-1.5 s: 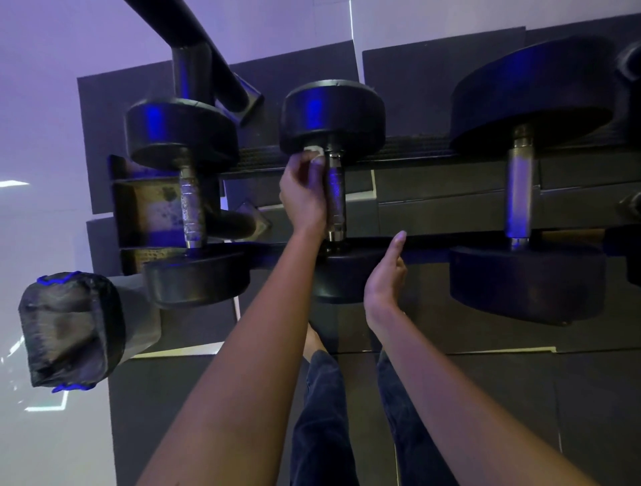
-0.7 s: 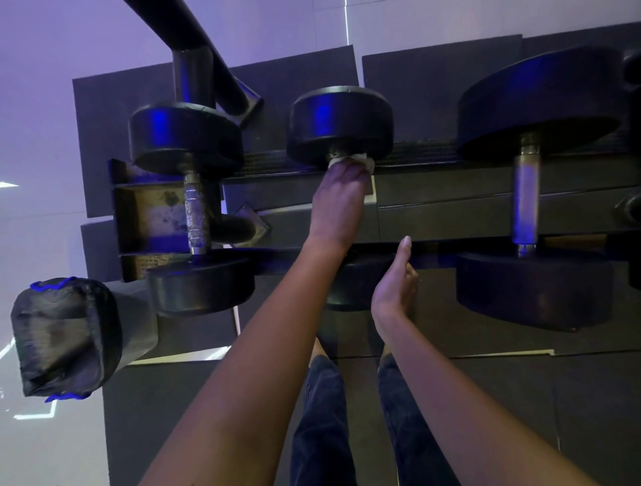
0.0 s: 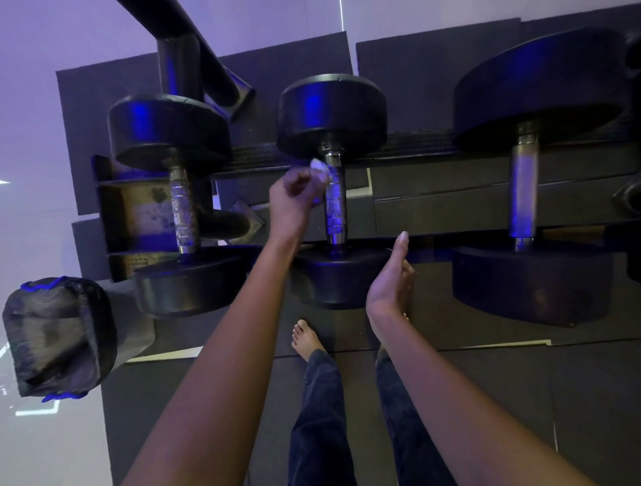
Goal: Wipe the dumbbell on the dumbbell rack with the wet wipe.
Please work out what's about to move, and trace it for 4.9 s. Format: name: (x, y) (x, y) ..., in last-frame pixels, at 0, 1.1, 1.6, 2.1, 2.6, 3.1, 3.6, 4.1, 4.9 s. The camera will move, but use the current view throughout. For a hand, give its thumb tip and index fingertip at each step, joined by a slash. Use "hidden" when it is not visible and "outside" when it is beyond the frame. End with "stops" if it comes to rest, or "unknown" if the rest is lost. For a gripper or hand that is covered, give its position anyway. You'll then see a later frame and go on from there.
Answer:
white wet wipe: (319, 168) (343, 178) (332, 165) (323, 181) (322, 210) (328, 198) (335, 185) (351, 189) hidden
left hand: (321, 180)/(322, 180) (343, 191)/(352, 184) (336, 175)/(332, 169) (323, 199)/(320, 190) (322, 213)/(322, 206) (361, 219)/(345, 215) (353, 228)/(347, 225) (348, 201)/(355, 198) (319, 171)/(327, 174)

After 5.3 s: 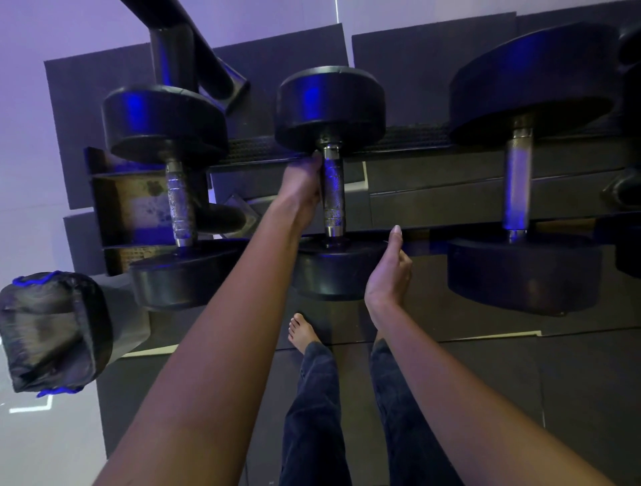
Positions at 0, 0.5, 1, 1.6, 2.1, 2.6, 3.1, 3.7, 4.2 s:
white wet wipe: hidden (324, 215) (470, 238) (571, 192) (540, 215) (516, 233) (510, 226) (502, 217) (502, 134)
left hand: (317, 158)/(326, 159) (330, 220)/(327, 210) (469, 231)/(468, 222) (564, 205)/(564, 205) (526, 220)/(524, 224) (502, 233)/(513, 235) (481, 235)/(490, 214) (489, 227)/(500, 206) (508, 150)/(502, 144)
right hand: (399, 228)/(373, 245) (382, 241)/(374, 255) (552, 260)/(536, 251) (592, 252)/(584, 231) (610, 259)/(592, 227) (601, 225)/(559, 227) (614, 223)/(570, 226) stops

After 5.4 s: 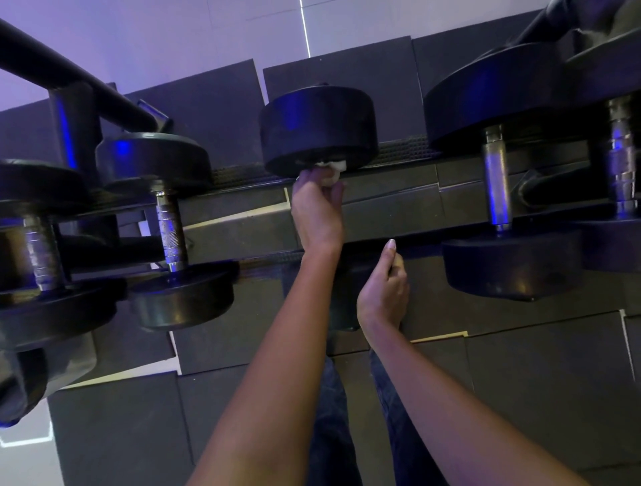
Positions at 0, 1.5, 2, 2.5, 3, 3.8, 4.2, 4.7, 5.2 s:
white wet wipe: (333, 169) (335, 180) (330, 194) (320, 222) (312, 199) (314, 185) (326, 181) (327, 190) (318, 184)
left hand: (333, 185)/(330, 173) (338, 197)/(338, 196) (335, 212)/(339, 208) (328, 232)/(320, 229) (312, 203)/(317, 197) (343, 209)/(347, 194) (345, 227)/(336, 222) (338, 222)/(340, 217) (335, 220)/(342, 208)

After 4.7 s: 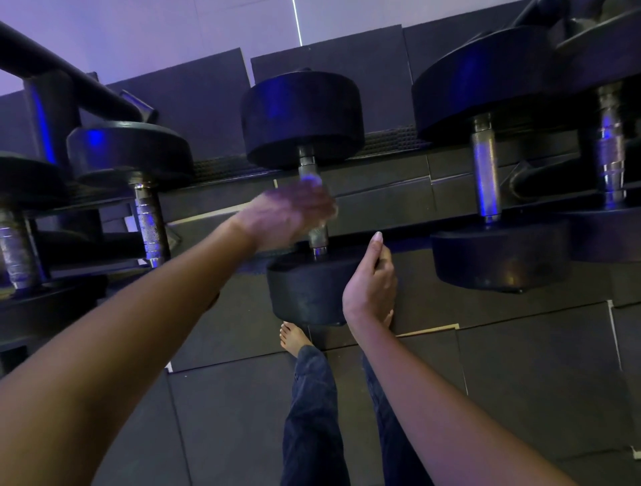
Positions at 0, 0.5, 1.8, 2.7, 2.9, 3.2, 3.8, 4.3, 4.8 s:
white wet wipe: (312, 181) (303, 176) hidden (303, 232) (329, 227) (421, 240) (529, 204) (503, 209) (480, 214)
left hand: (324, 214)/(327, 210) (321, 212)/(329, 200) (304, 213)/(310, 212) (308, 227)/(303, 219) (329, 231)/(328, 218) (417, 239)/(409, 230) (511, 210)/(520, 210) (505, 205)/(499, 207) (478, 224)/(479, 217)
right hand: (383, 238)/(374, 239) (383, 237)/(374, 238) (386, 238)/(375, 238) (371, 241)/(377, 239) (397, 265)/(405, 257) (517, 277)/(499, 277) (545, 226)/(543, 207) (572, 223)/(539, 207) (579, 200)/(537, 213)

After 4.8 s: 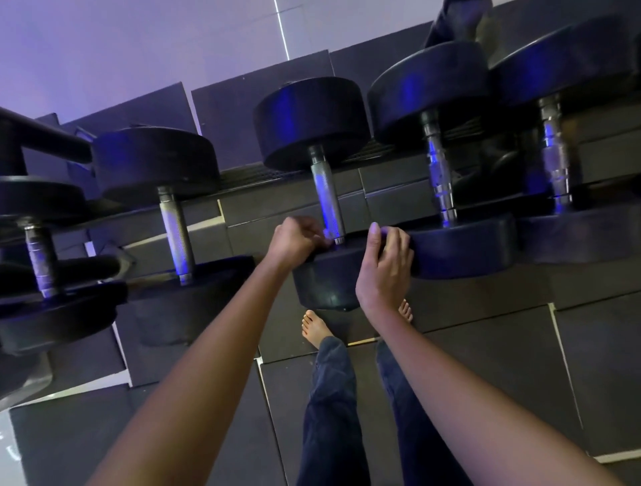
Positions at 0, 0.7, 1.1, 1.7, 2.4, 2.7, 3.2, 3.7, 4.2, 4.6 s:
white wet wipe: (327, 238) (320, 225) (324, 163) (327, 159) (312, 163) (310, 167) (336, 202) (333, 181) (323, 189) (313, 199)
left hand: (329, 246)/(323, 241) (317, 231)/(315, 216) (318, 175)/(317, 169) (318, 173)/(320, 163) (310, 174)/(308, 170) (315, 182)/(316, 173) (333, 224)/(337, 223) (334, 185)/(334, 177) (323, 203)/(320, 196) (316, 209)/(316, 207)

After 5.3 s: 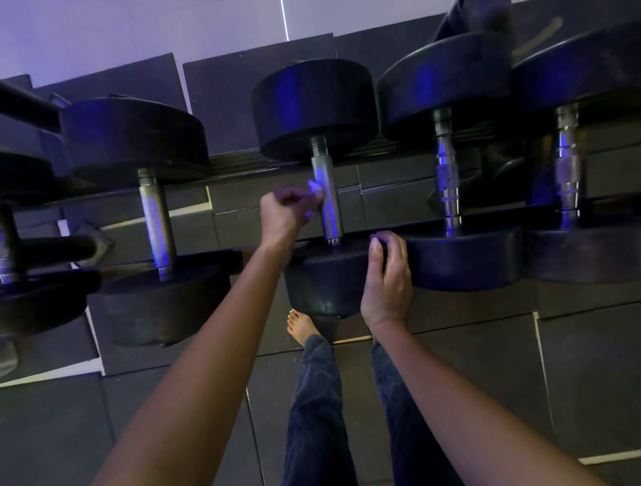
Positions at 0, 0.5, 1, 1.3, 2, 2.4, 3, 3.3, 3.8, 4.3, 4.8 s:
white wet wipe: (314, 190) (341, 197) (338, 167) (335, 163) (335, 201) (316, 198) (321, 208) (324, 213) (330, 224) (463, 208) hidden
left hand: (320, 199)/(312, 201) (332, 209)/(337, 205) (344, 203)/(338, 203) (338, 199)/(339, 197) (331, 210)/(334, 202) (318, 208)/(320, 202) (314, 197)/(317, 194) (313, 186)/(318, 185) (324, 215)/(325, 214) (457, 212)/(470, 194) (466, 213)/(463, 214)
right hand: (378, 241)/(369, 239) (378, 242)/(369, 239) (376, 240)/(369, 238) (377, 240)/(369, 237) (378, 241)/(369, 239) (378, 241)/(369, 239) (378, 242)/(369, 240) (378, 241)/(369, 239) (393, 246)/(392, 235) (500, 229)/(510, 210) (521, 230)/(499, 216)

